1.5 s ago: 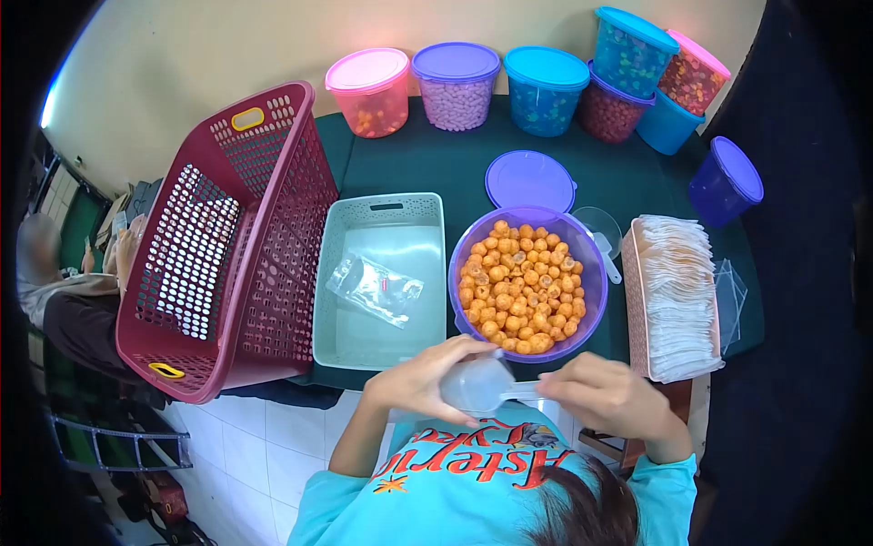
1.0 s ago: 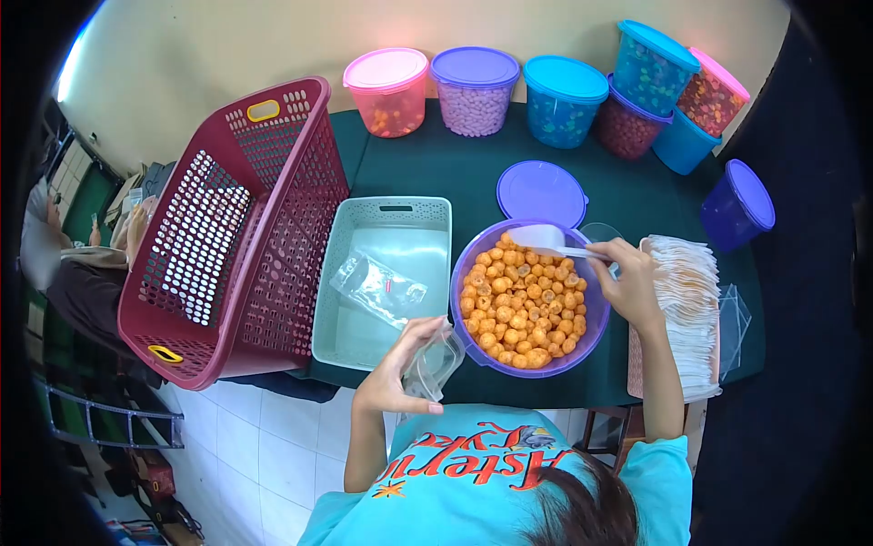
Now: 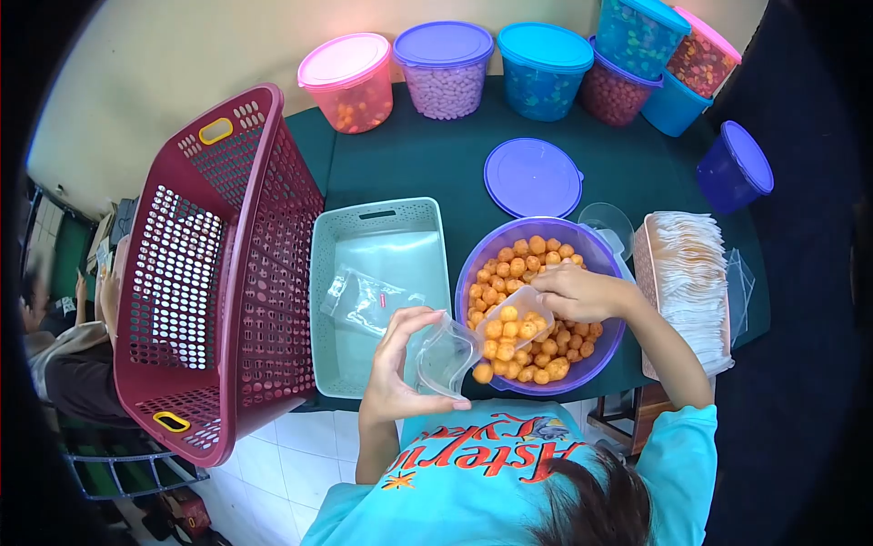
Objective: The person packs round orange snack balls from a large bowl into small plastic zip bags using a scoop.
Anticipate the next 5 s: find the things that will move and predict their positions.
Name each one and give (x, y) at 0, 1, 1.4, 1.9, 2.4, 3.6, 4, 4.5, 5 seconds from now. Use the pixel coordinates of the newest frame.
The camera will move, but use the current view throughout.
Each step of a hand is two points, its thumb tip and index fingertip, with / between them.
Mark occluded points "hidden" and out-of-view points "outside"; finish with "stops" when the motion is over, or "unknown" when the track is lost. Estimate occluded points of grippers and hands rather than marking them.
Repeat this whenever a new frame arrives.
large translucent white scoop: (521, 318) (561, 274) (561, 273) (529, 312) (519, 363) (366, 410) (368, 392) (358, 412) (521, 315)
clear zip bag: (446, 358) (385, 343) (375, 344) (478, 353) (481, 389) (371, 424) (369, 424) (368, 428) (338, 446)
orange snack ball: (482, 371) hidden hidden (365, 398) (365, 398) (365, 398) (365, 398) hidden hidden
left hand: (468, 407)/(442, 318) (421, 370)/(380, 283) (408, 376)/(361, 289) (508, 394)/(467, 308) (515, 421)/(468, 342) (392, 426)/(353, 417) (388, 424)/(352, 416) (389, 429)/(352, 423) (284, 467)/(314, 387)
right hand: (544, 300)/(546, 303) (589, 262)/(597, 265) (589, 259)/(597, 262) (566, 288)/(586, 285) (568, 358)/(588, 346) (401, 418)/(389, 408) (395, 402)/(391, 397) (388, 421)/(383, 414) (558, 342)/(555, 328)

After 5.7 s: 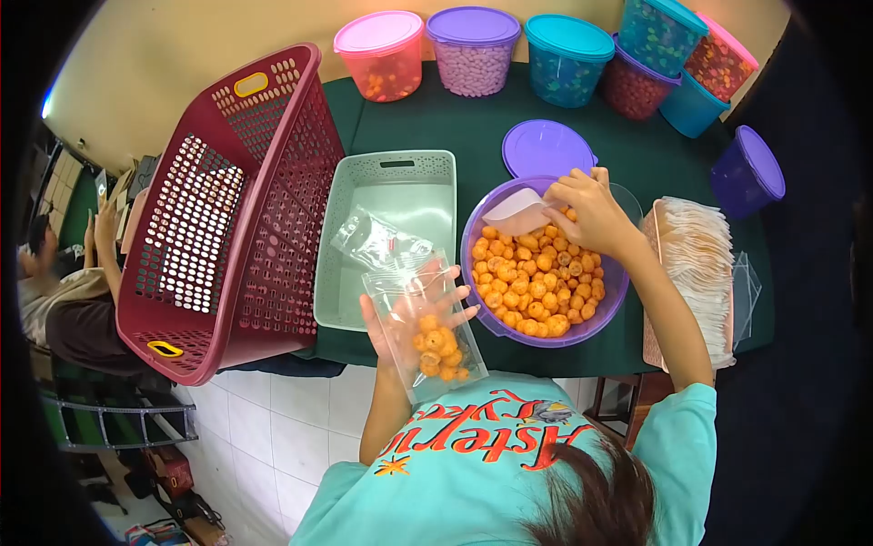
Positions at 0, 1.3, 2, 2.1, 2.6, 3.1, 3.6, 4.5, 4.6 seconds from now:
large translucent white scoop: (522, 213) (578, 194) (582, 204) (585, 203) (588, 202) (562, 240) stops
clear zip bag: (426, 330) (514, 298) (509, 302) (510, 304) (480, 278) (504, 254) (433, 280) (374, 330) (382, 343)
left hand: (353, 297)/(435, 261) (488, 203)/(570, 232) (487, 216)/(565, 244) (488, 220)/(565, 244) (418, 219)/(499, 221) (481, 355)/(489, 186) (380, 300)/(386, 225) (330, 306)/(334, 297) (348, 320)/(348, 313)
right hand: (551, 212)/(555, 206) (598, 157)/(601, 154) (601, 166)/(606, 167) (601, 166)/(609, 168) (612, 179)/(616, 181) (549, 236)/(523, 173) (433, 256)/(440, 234) (374, 307)/(370, 300) (369, 322)/(361, 314)

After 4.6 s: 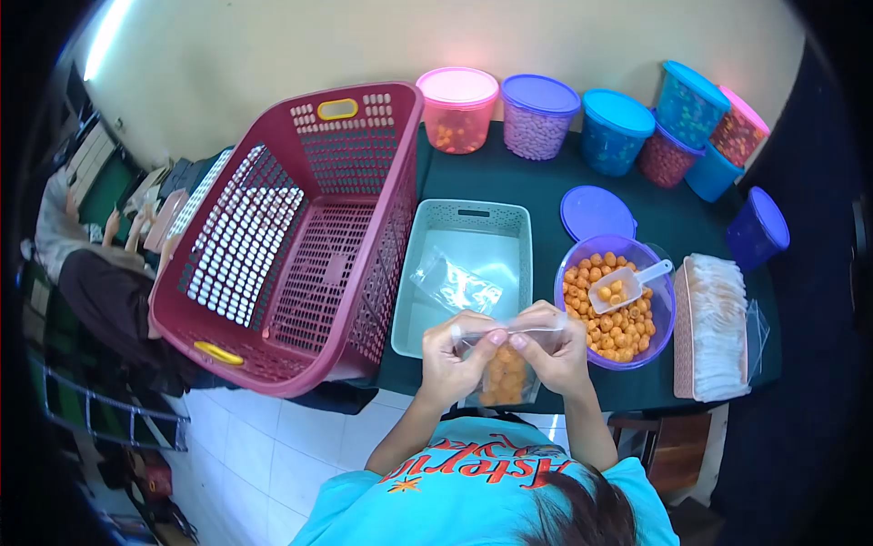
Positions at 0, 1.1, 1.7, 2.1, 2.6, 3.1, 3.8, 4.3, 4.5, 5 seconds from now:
clear zip bag: (505, 360) (267, 334) (358, 292) (406, 271) (406, 271) (406, 271) (406, 271) (406, 271) (406, 271) hidden
clear zip bag: hidden hidden hidden hidden hidden hidden (743, 312) (602, 343) (578, 341) (512, 352)
left hand: (497, 333)/(498, 327) (154, 420)/(145, 416) (367, 484)/(394, 459) (571, 414)/(582, 408) (688, 393)/(688, 388) (695, 370)/(694, 365) (691, 302)/(695, 292) (577, 322)/(616, 279) (546, 334)/(584, 285) (474, 320)/(538, 305)
right hand: (516, 335)/(513, 327) (226, 345)/(199, 337) (448, 353)/(439, 336) (644, 394)/(643, 384) (739, 301)/(739, 294) (726, 292)/(723, 286) (763, 295)/(764, 289) (617, 318)/(625, 301) (586, 327)/(600, 287) (530, 323)/(532, 294)

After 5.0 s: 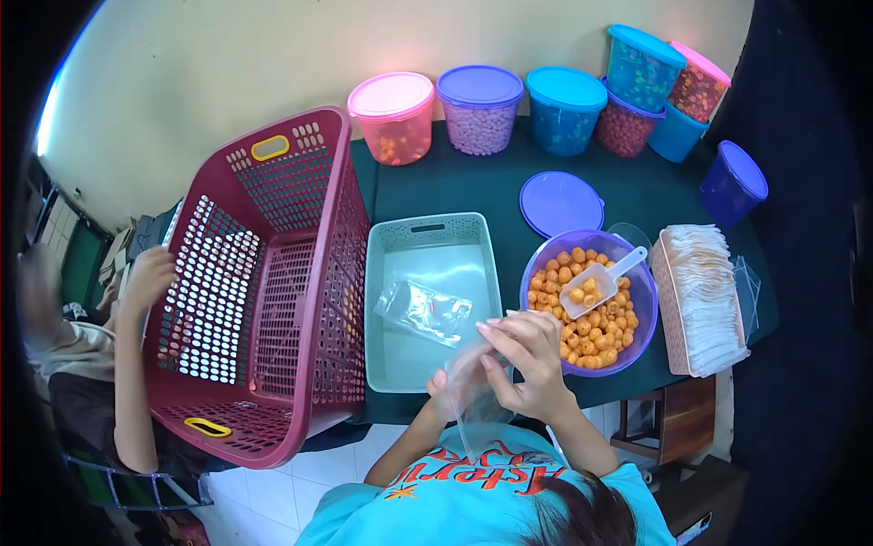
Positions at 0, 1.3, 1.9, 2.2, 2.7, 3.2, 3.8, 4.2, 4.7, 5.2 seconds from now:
large translucent white scoop: (596, 287) (596, 287) (588, 287) (609, 248) (617, 253) (619, 264) (587, 296) (613, 245) (605, 275) (616, 279)
clear zip bag: (477, 393) (583, 371) (548, 372) (551, 361) (582, 342) (518, 352) (525, 339) (572, 337) (591, 336) (596, 331)
left hand: (429, 371)/(501, 332) (595, 399)/(581, 323) (550, 387)/(550, 336) (520, 302)/(591, 322) (554, 302)/(608, 301) (444, 324)/(529, 305) (456, 308)/(542, 301) (535, 291)/(597, 311) (565, 270)/(608, 286) (602, 334)/(610, 281)
right hand: (492, 360)/(487, 333) (622, 359)/(616, 353) (603, 302)/(603, 264) (636, 235)/(623, 224) (651, 235)/(624, 224) (633, 257)/(630, 246) (606, 277)/(597, 277) (630, 218)/(617, 217) (622, 260)/(614, 253) (642, 247)/(635, 236)

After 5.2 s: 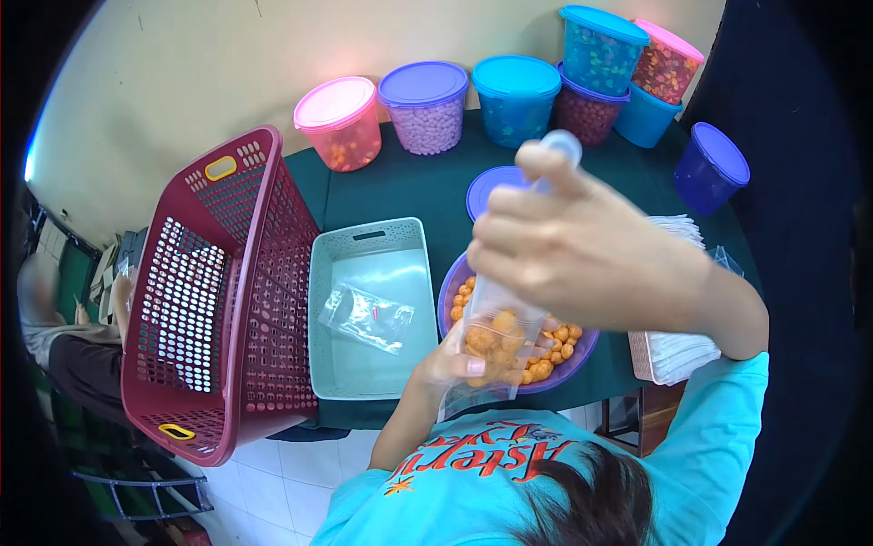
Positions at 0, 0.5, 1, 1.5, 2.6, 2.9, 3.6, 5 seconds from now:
large translucent white scoop: (505, 303) (570, 222) (552, 300) stops
clear zip bag: (488, 358) (488, 350) (489, 342) (504, 354) (493, 375) (490, 390) (452, 422) (138, 376)
left hand: (477, 368)/(523, 297) (460, 360)/(524, 312) (472, 333)/(477, 294) (504, 360)/(503, 317) (472, 355)/(474, 347) (469, 392)/(468, 388) (389, 443)/(387, 437) (157, 476)/(153, 461)
right hand: (524, 269)/(510, 258) (602, 189)/(575, 173) (547, 315)/(533, 281) (510, 356)/(512, 324) (515, 346)/(509, 339) (481, 391)/(478, 384) (446, 435)/(442, 431) (514, 399)/(512, 347)

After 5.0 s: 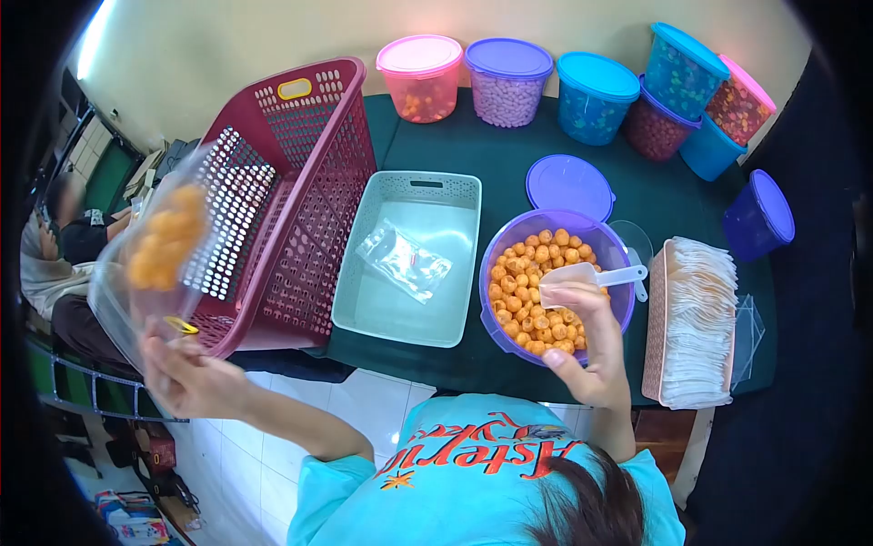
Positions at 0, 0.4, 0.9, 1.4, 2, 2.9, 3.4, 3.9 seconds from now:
clear zip bag: (161, 253) (317, 304) stops
clear zip bag: hidden hidden hidden (733, 260) (714, 295) (520, 331) (519, 330) (521, 341)
clear zip bag: hidden hidden hidden (730, 265) (701, 305) stops
left hand: (147, 346)/(149, 331) (202, 313)/(181, 296) (585, 359)/(587, 353) (562, 347)/(564, 340) (538, 344)/(540, 337) (470, 263)/(565, 271) unknown
right hand: (545, 353)/(557, 298) (616, 338)/(627, 310) (713, 280)/(713, 275) (749, 277)/(753, 276) (723, 310)/(726, 306) (551, 301)/(577, 270) (537, 301)/(545, 261) (553, 299)/(559, 290)

